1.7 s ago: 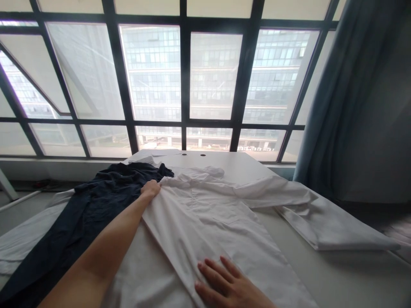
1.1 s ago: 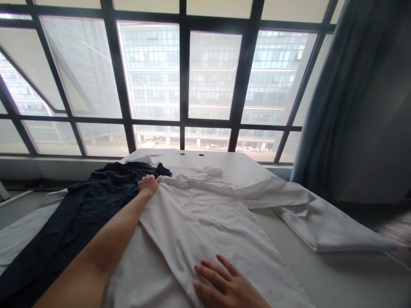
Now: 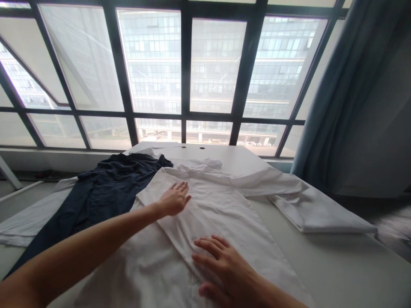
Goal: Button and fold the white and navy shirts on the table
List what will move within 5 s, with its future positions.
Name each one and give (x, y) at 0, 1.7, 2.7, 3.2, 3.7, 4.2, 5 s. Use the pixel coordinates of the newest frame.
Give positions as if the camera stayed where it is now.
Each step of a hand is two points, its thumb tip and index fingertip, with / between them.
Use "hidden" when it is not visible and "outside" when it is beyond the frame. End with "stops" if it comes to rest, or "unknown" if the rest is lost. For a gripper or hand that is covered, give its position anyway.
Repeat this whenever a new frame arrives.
white long-sleeved button shirt: (196, 227) (191, 237) (192, 226) (181, 253) (177, 255) (175, 258) (191, 240)
left hand: (189, 197)/(191, 187) (160, 192)/(160, 185) (154, 204)/(155, 195) (142, 191)/(157, 194) (130, 251)/(153, 222) (111, 306)/(117, 303) outside/(190, 267)
right hand: (201, 290)/(190, 258) (199, 278)/(194, 251) (288, 161)/(292, 162) (213, 245)/(200, 225) (212, 235)/(206, 239) (206, 254)/(204, 260) (233, 201)/(236, 203)

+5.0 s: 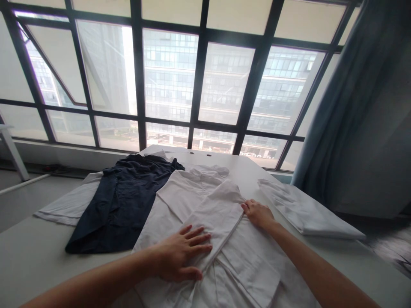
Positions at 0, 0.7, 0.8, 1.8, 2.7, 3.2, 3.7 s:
white long-sleeved button shirt: (209, 233) (201, 212) (201, 215) (204, 228) (207, 227) (205, 219) (204, 218)
left hand: (203, 282)/(215, 249) (203, 260)/(211, 259) (203, 257)/(212, 255) (192, 240)/(196, 219) (194, 247)/(197, 221) (197, 262)/(212, 242) (199, 255)/(213, 241)

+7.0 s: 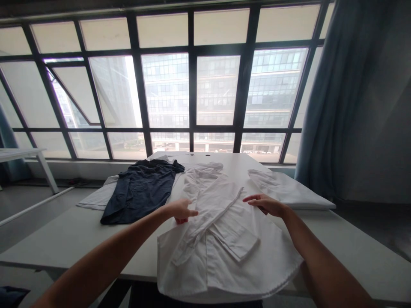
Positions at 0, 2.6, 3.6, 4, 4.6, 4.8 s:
white long-sleeved button shirt: (218, 224) (216, 216) (217, 221) (219, 217) (211, 217) (209, 214)
left hand: (197, 203)/(193, 206) (194, 181)/(180, 186) (210, 229)/(204, 229) (232, 267)/(222, 256) (178, 238)/(174, 238) (178, 231)/(176, 233)
right hand: (247, 203)/(244, 203) (243, 207)/(243, 208) (236, 203)/(244, 211) (235, 202)/(245, 209) (197, 226)/(195, 214) (191, 228)/(182, 220)

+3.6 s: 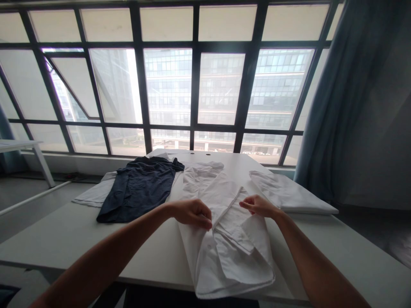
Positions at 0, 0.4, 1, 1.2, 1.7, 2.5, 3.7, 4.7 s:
white long-sleeved button shirt: (220, 222) (221, 219) (216, 220) (214, 217) (215, 218) (215, 210) (218, 218) (213, 204)
left hand: (214, 232)/(206, 231) (236, 273)/(224, 260) (180, 243)/(175, 241) (181, 234)/(177, 235) (234, 296)/(228, 279) (195, 191)/(201, 190) (199, 185)/(197, 181) (196, 174)/(192, 170)
right hand: (239, 204)/(246, 212) (238, 204)/(247, 211) (198, 227)/(196, 214) (193, 230)/(182, 220) (214, 203)/(214, 205) (198, 234)/(212, 238) unknown

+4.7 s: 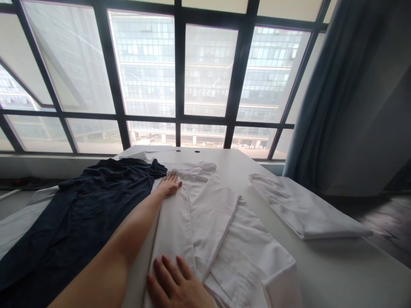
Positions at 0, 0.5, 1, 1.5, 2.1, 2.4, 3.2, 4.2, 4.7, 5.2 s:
white long-sleeved button shirt: (207, 231) (200, 229) (196, 252) (199, 262) (183, 266) (182, 270) (180, 279) (177, 275) (181, 287) (183, 288)
left hand: (182, 182)/(177, 176) (180, 179)/(176, 174) (174, 197)/(171, 190) (182, 262)/(185, 233) (183, 270)/(184, 238) (183, 273)/(187, 237) outside (177, 300)/(177, 287) (174, 303)/(180, 252) (175, 300)/(184, 260)
right hand: (150, 307)/(144, 276) outside/(135, 264) outside (251, 229)/(265, 246) (208, 240)/(206, 215) (192, 252)/(196, 221) (203, 242)/(202, 216) (175, 295)/(178, 246) (179, 299)/(183, 269) (182, 280)/(182, 253)

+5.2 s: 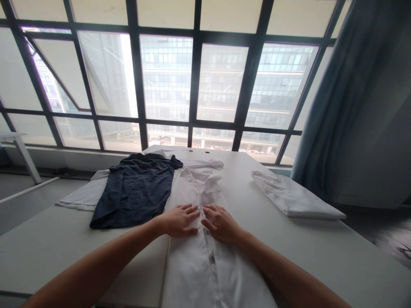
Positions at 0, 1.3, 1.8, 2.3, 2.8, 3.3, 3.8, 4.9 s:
white long-sleeved button shirt: (202, 227) (203, 208) (202, 205) (202, 204) (202, 207) (200, 204) (200, 209) (199, 208)
left hand: (197, 229)/(202, 215) (212, 169)/(211, 171) (216, 171)/(213, 172) (215, 166)/(212, 169) (219, 190)/(218, 182) (218, 178)/(216, 173) (213, 186)/(214, 180) (214, 176)/(212, 171)

